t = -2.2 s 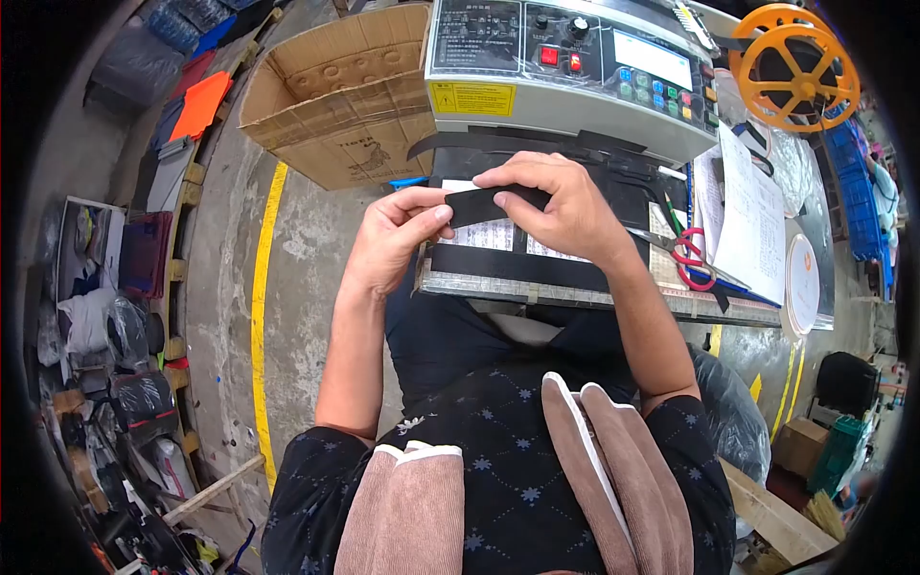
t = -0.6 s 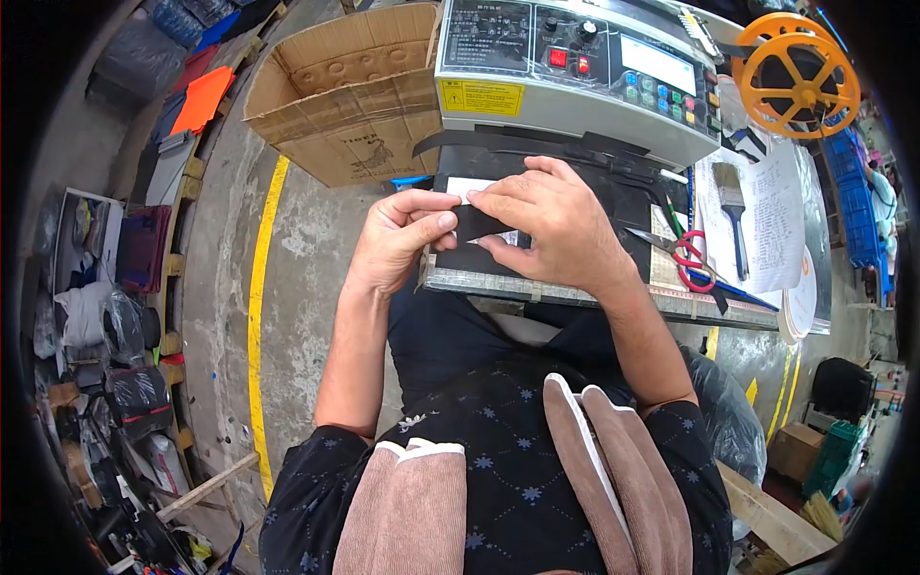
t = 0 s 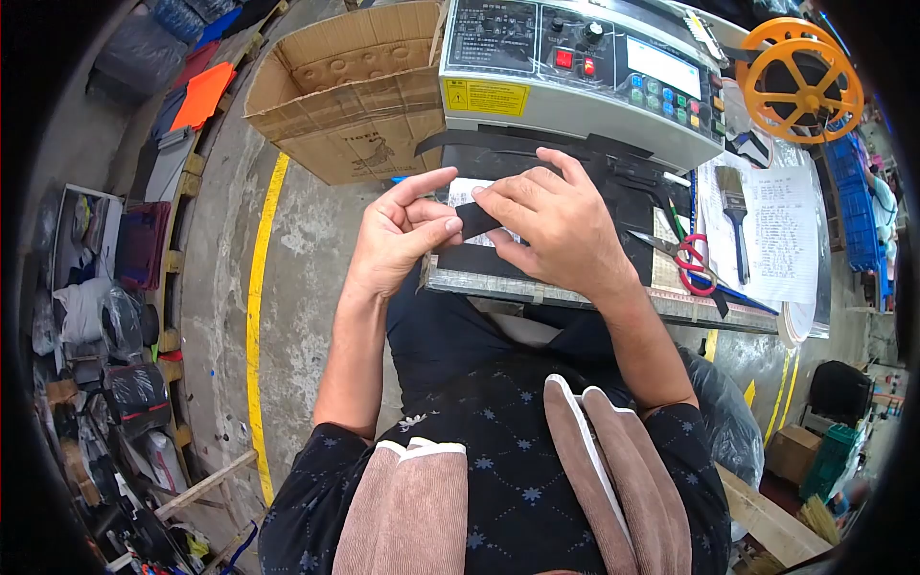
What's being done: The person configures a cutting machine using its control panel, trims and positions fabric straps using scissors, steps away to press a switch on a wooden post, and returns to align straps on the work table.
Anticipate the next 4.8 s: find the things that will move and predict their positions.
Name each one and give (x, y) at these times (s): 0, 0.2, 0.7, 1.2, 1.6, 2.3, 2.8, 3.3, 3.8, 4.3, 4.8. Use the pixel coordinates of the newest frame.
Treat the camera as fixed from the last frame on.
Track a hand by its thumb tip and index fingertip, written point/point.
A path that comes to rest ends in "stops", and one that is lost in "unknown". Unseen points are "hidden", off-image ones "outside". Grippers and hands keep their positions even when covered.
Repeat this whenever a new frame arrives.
wide black fabric strap: (482, 217) (478, 216) (477, 221) (496, 211) (517, 211) (509, 212) (508, 213) (506, 210) (509, 212) (507, 214) (475, 216)
left hand: (454, 222)/(448, 174) (453, 219)/(435, 159) (453, 221)/(431, 154) (411, 214)/(392, 154) (399, 216)/(380, 157) (399, 221)/(380, 169) (398, 221)/(381, 171) (397, 221)/(380, 172) (404, 216)/(391, 170) stops
right hand: (500, 231)/(485, 200) (497, 228)/(480, 197) (488, 239)/(473, 203) (549, 231)/(541, 192) (583, 232)/(577, 190) (591, 238)/(583, 192) (591, 238)/(583, 195) (583, 236)/(581, 177) (589, 241)/(584, 193) (575, 244)/(580, 195) (482, 236)/(479, 200)

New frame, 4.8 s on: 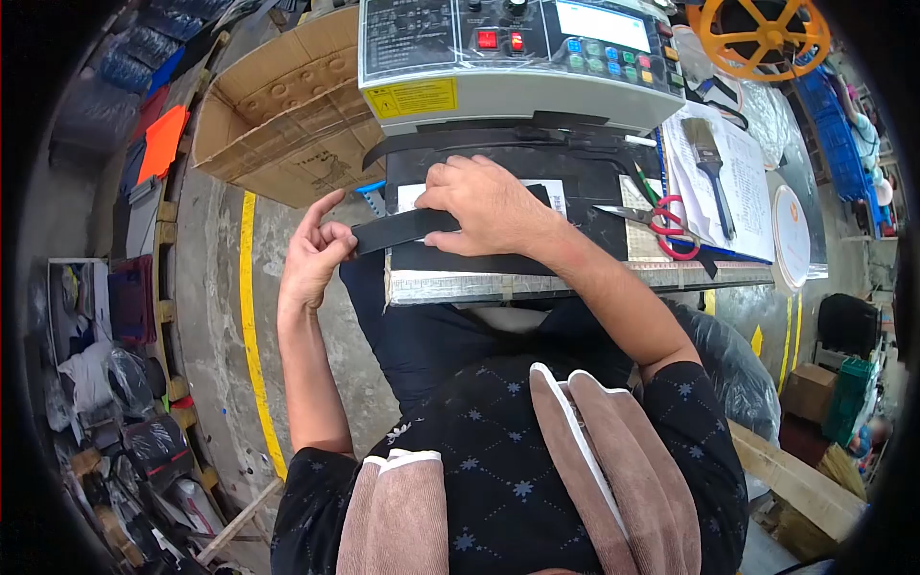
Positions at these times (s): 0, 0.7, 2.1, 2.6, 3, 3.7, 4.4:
wide black fabric strap: (428, 221) (446, 203) (492, 196) (487, 199) (488, 203) (495, 195) (523, 209)
left hand: (355, 239)/(341, 195) (357, 222)/(346, 180) (477, 194)/(457, 203) (469, 194)/(453, 207) (469, 201)/(452, 214) (525, 175)/(521, 176) (561, 193)/(554, 197)
right hand: (438, 242)/(427, 206) (473, 225)/(462, 181) (527, 213)/(524, 132) (534, 231)/(525, 160) (539, 215)/(530, 166) (674, 240)/(668, 217) (677, 247)/(680, 216)

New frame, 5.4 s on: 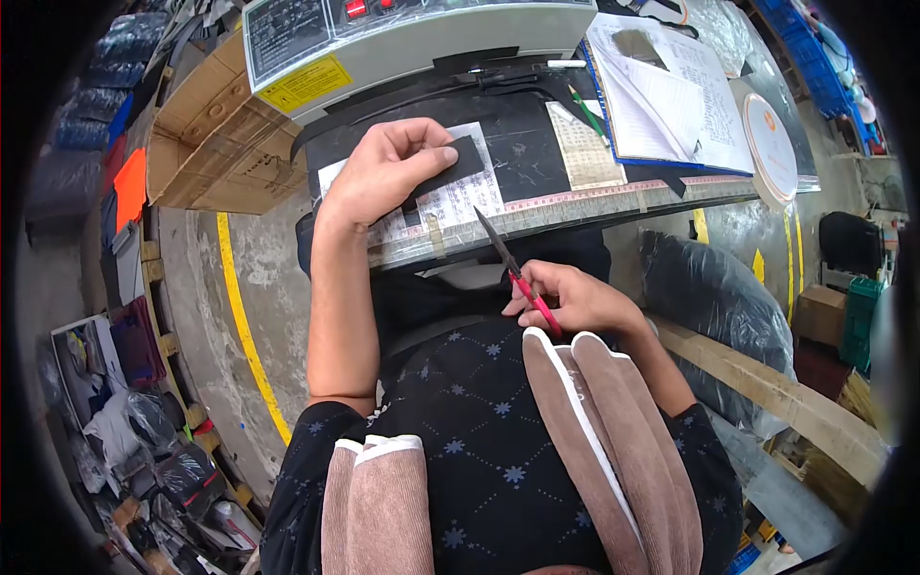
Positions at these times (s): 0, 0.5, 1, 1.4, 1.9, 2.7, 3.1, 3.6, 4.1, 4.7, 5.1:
wide black fabric strap: (437, 175) (423, 251) (438, 161) (435, 155) (435, 154) (433, 159) stops
wide black fabric strap: hidden (448, 162) (502, 157) stops
red-handled scissors: (516, 273) (532, 133) (566, 201) (566, 184) outside (544, 204) (540, 199) (537, 199) stops
left hand: (451, 153)/(450, 158) (421, 237)/(421, 224) (479, 115)/(483, 117) (473, 116)/(478, 119) (474, 116)/(477, 121) (475, 121)/(477, 122) (475, 123)/(478, 125) stops
right hand: (518, 324)/(515, 297) (527, 184)/(526, 159) (559, 213)/(563, 231) (557, 204)/(566, 211) (584, 20)/outside (539, 222)/(548, 243) (535, 216)/(544, 238) (533, 218)/(543, 237) (531, 219)/(541, 234) (531, 224)/(541, 240) (525, 218)/(533, 232)

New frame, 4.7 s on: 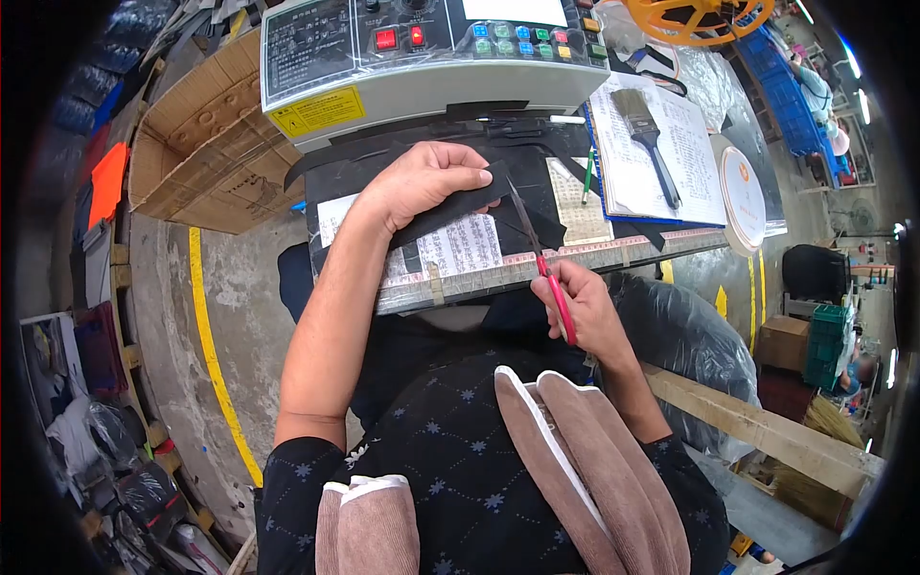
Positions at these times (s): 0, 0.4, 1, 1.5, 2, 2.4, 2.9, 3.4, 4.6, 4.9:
wide black fabric strap: (440, 213) (440, 213) (441, 218) (401, 206) (430, 214) (429, 221) (465, 224) (461, 217) (448, 212) (450, 203)
wide black fabric strap: (510, 218) (510, 218) (510, 218) (541, 230) (442, 227) (442, 228) (475, 232) (465, 223) (456, 217) (455, 207)
red-handled scissors: (540, 259) (537, 258) (533, 257) (667, 191) (696, 174) (696, 164) stops
left hand: (489, 181)/(489, 181) (489, 183)/(491, 183) (489, 189)/(492, 185) (524, 219)/(531, 209) (526, 240)/(536, 219) (535, 228)/(534, 220) (400, 237)/(384, 201) (378, 227)/(360, 169) (366, 225)/(374, 197) (363, 224)/(368, 194)
right hand: (531, 279)/(536, 293) (526, 274)/(530, 285) (520, 277)/(524, 283) (660, 212)/(678, 208) (693, 187)/(706, 187) (581, 225)/(588, 181) (547, 231)/(540, 208) (547, 223)/(543, 198) (538, 215)/(522, 195) (543, 212)/(533, 188)

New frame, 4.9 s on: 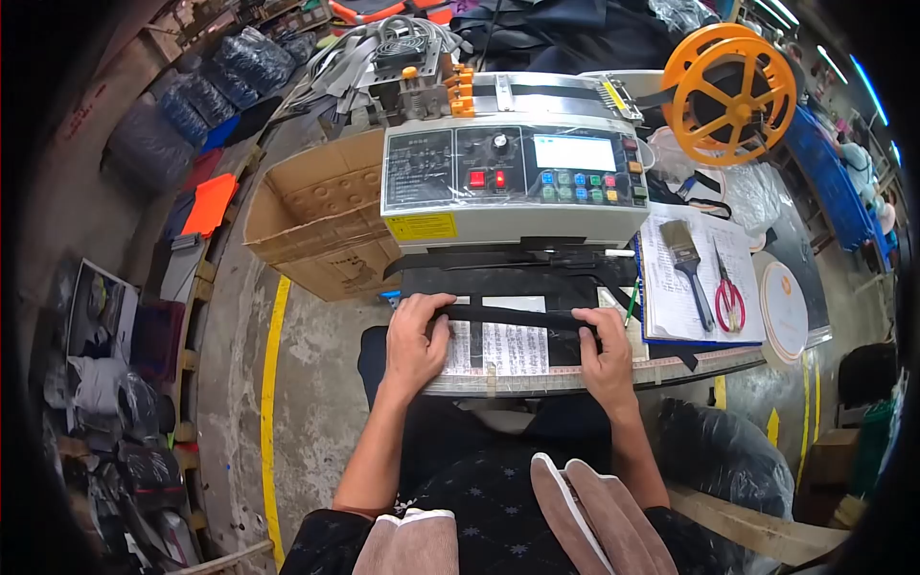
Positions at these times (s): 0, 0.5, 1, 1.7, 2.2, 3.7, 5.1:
wide black fabric strap: (512, 316) (506, 322) (499, 317) (521, 323) (531, 323) (608, 295) (634, 236)
wide black fabric strap: (512, 319) (506, 324) (499, 319) (521, 326) (531, 325) (608, 297) (634, 238)
left hand: (443, 320)/(451, 299) (438, 317)/(444, 296) (435, 313)/(431, 288) (471, 327)/(476, 288) (517, 328)/(522, 316) (589, 294)/(596, 284) (607, 267)/(616, 285)
right hand: (585, 332)/(578, 311) (581, 329)/(571, 311) (579, 327)/(569, 308) (578, 333)/(575, 318) (778, 374)/(760, 328) (704, 317)/(741, 346) (688, 223)/(701, 133)

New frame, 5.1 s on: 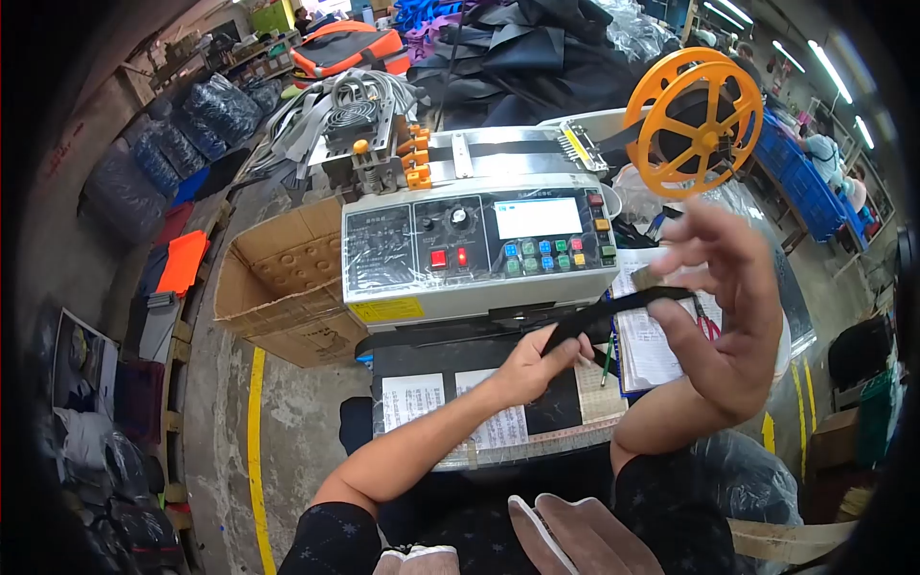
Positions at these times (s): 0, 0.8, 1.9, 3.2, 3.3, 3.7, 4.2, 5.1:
wide black fabric strap: (604, 309) (609, 332) (461, 368) (485, 357) (485, 357) (484, 349) (477, 342) (480, 342)
wide black fabric strap: (604, 313) (610, 335) (461, 370) (485, 360) stops
long narrow black strap: (467, 329) (467, 329) (481, 334) (682, 289) (684, 294) (689, 316) stops
left hand: (577, 341)/(588, 355) (540, 374)/(558, 360) (427, 388)/(416, 364) (434, 373)/(429, 344) (434, 366)/(429, 338) (430, 361)/(428, 333) (429, 361)/(424, 333) (418, 353)/(402, 329)
right hand: (660, 315)/(677, 221) (630, 299)/(660, 196) (495, 343)/(486, 320) (698, 280)/(703, 272) (702, 273)/(707, 262) (538, 359)/(540, 333) (584, 330)/(581, 321) (598, 305)/(598, 292)

